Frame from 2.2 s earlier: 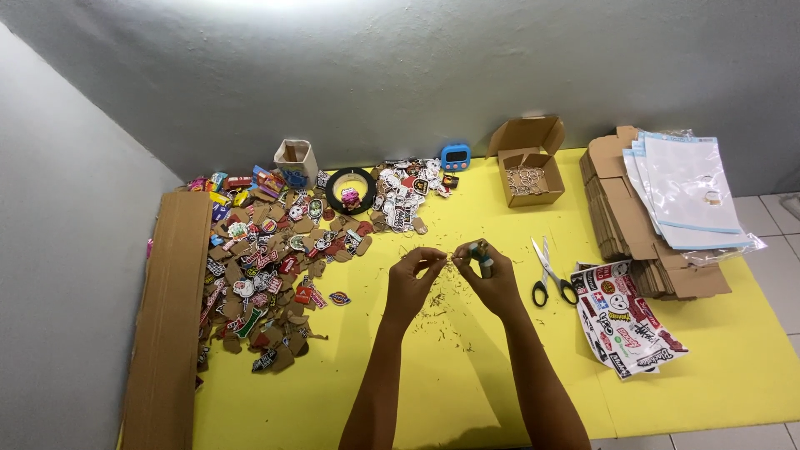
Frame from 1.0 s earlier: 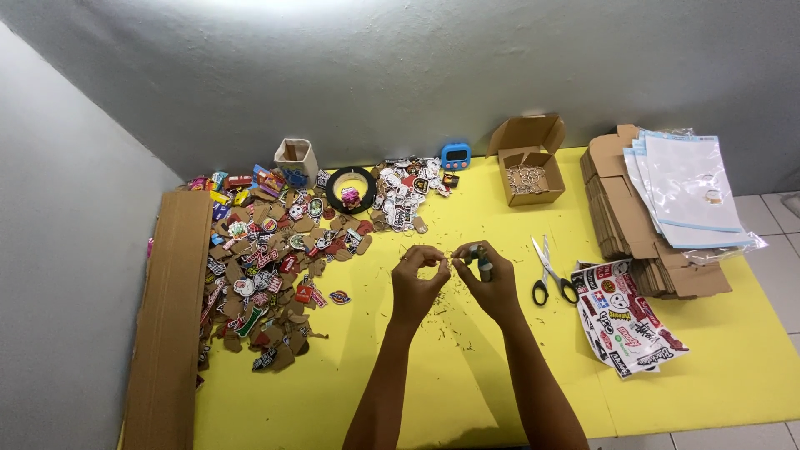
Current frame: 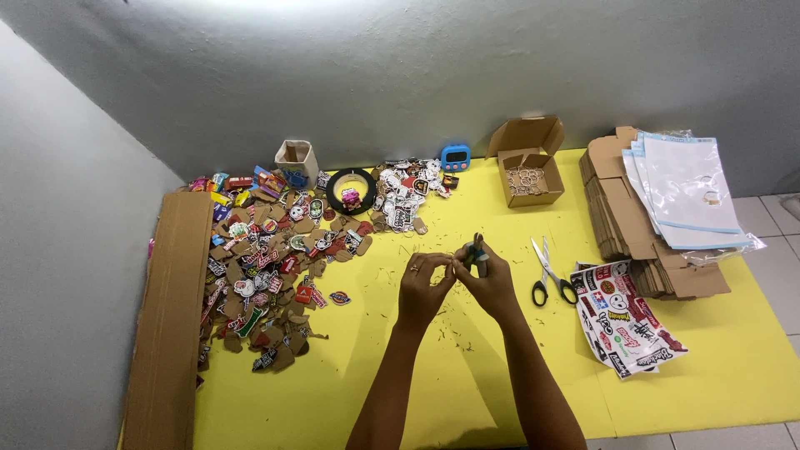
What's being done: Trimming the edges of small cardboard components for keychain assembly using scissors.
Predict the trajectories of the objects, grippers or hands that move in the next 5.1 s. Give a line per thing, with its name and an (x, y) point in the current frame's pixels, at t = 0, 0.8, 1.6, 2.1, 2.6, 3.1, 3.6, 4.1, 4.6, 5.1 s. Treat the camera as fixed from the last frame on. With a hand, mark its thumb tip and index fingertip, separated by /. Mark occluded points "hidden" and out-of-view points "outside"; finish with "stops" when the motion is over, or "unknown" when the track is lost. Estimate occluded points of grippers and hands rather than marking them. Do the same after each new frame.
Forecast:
teal-handled cutting pliers: (475, 251) (478, 248) (503, 250) (513, 247) (517, 250) (520, 245) stops
tiny cardboard piece: (452, 261) (455, 260) (456, 261) (467, 237) hidden hidden hidden hidden hidden hidden
left hand: (450, 263)/(449, 266) (460, 261)/(456, 264) (446, 258)/(448, 259) (466, 238)/(464, 237) (516, 171)/(513, 172) (510, 183)/(516, 184) (535, 173)/(534, 172) (534, 162)/(533, 164) (526, 168)/(525, 162) (529, 175)/(533, 157)
right hand: (456, 263)/(459, 258) (458, 265)/(462, 256) (473, 261)/(482, 251) (496, 253)/(499, 249) (501, 247)/(507, 247) stops

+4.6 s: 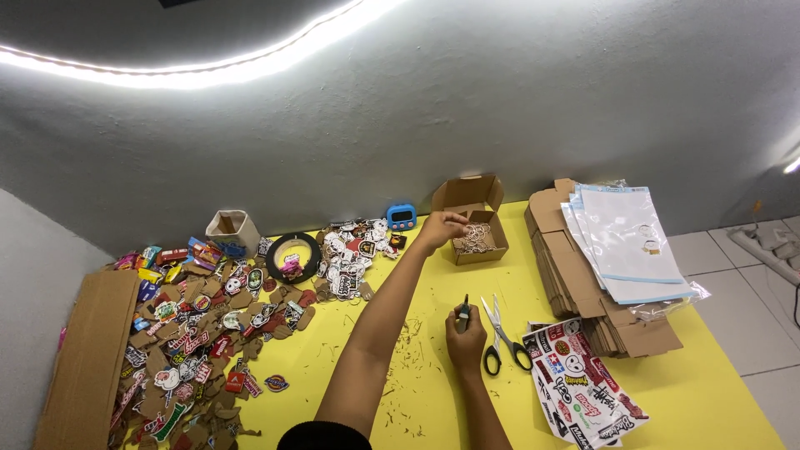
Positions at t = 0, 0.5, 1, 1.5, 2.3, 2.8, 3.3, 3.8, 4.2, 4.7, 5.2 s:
teal-handled cutting pliers: (462, 311) (462, 312) (447, 317) (441, 324) (432, 340) stops
tiny cardboard piece: (469, 224) (471, 226) (407, 319) (360, 348) (368, 369) (365, 373) (362, 379) (366, 379) (368, 378) (370, 372) (373, 370)
left hand: (468, 230)/(468, 223) (469, 240)/(472, 220) (405, 325)/(407, 310) (356, 357)/(354, 336) (358, 375)/(334, 348) (358, 378)/(338, 357) (359, 382)/(355, 361) (361, 384)/(355, 365) (360, 385)/(357, 367) (362, 380)/(361, 379) (371, 377)/(367, 377)
right hand: (452, 313)/(454, 314) (452, 313)/(454, 315) (435, 320)/(456, 304) (432, 328)/(452, 308) (374, 372)/(374, 360) (374, 374)/(373, 367) (364, 379)/(366, 378) (370, 379)/(371, 377) (367, 379)/(374, 379) (375, 370)/(376, 374) (377, 371)/(377, 371)

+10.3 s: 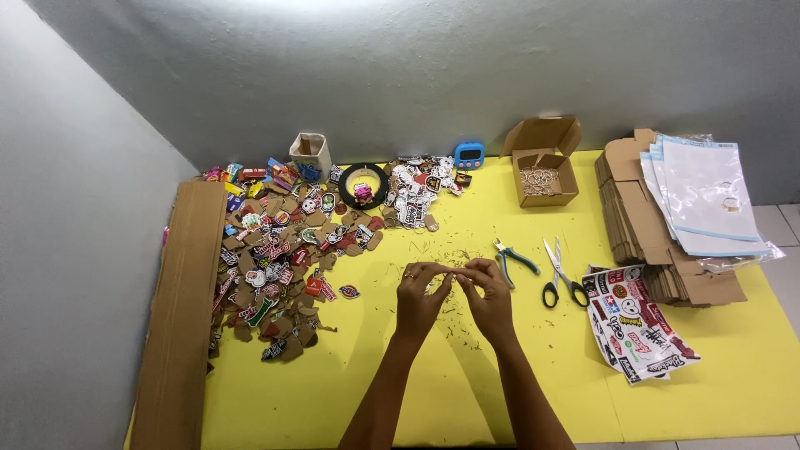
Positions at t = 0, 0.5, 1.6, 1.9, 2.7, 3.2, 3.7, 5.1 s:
teal-handled cutting pliers: (510, 256) (510, 256) (460, 278) (460, 277) (459, 282) (462, 283) (466, 279) (467, 278)
left hand: (449, 275)/(451, 272) (441, 281)/(437, 280) (436, 269)/(422, 270) (439, 271)/(423, 272) (437, 278)/(422, 271) (440, 281)/(425, 272) (446, 277)/(449, 273) (447, 275)/(441, 262)
right hand: (459, 276)/(453, 270) (470, 273)/(469, 262) (444, 291)/(457, 262) (448, 291)/(460, 259) (449, 294)/(457, 264) (450, 296)/(456, 263) (455, 292)/(465, 260) (452, 290)/(465, 259)

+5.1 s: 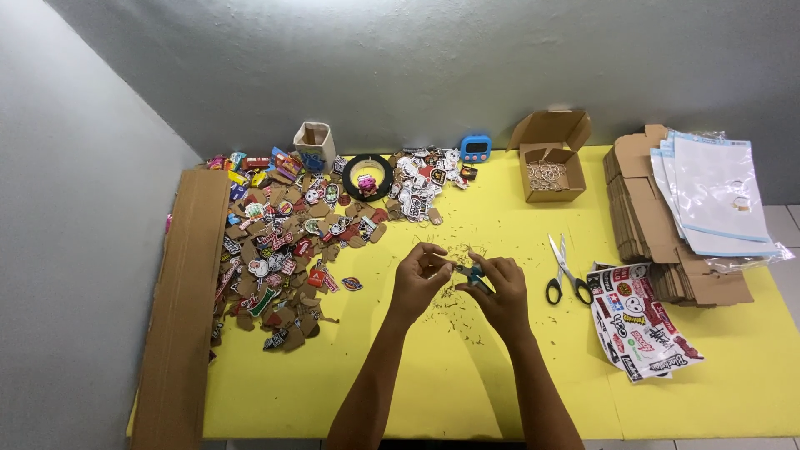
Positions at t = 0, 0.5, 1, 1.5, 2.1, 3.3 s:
teal-handled cutting pliers: (472, 274) (471, 275) (474, 276) (483, 274) (487, 271) (510, 261)
tiny cardboard piece: (451, 262) (451, 268) (454, 267) (434, 266) hidden hidden
left hand: (452, 270)/(446, 257) (449, 269)/(427, 261) (451, 268)/(429, 261) (432, 268)/(422, 254) (429, 281)/(422, 268) (425, 284)/(426, 271)
right hand: (457, 286)/(471, 254) (453, 285)/(469, 255) (458, 283)/(475, 257) (464, 282)/(482, 256) (467, 279)/(485, 253) (492, 263)/(513, 258)

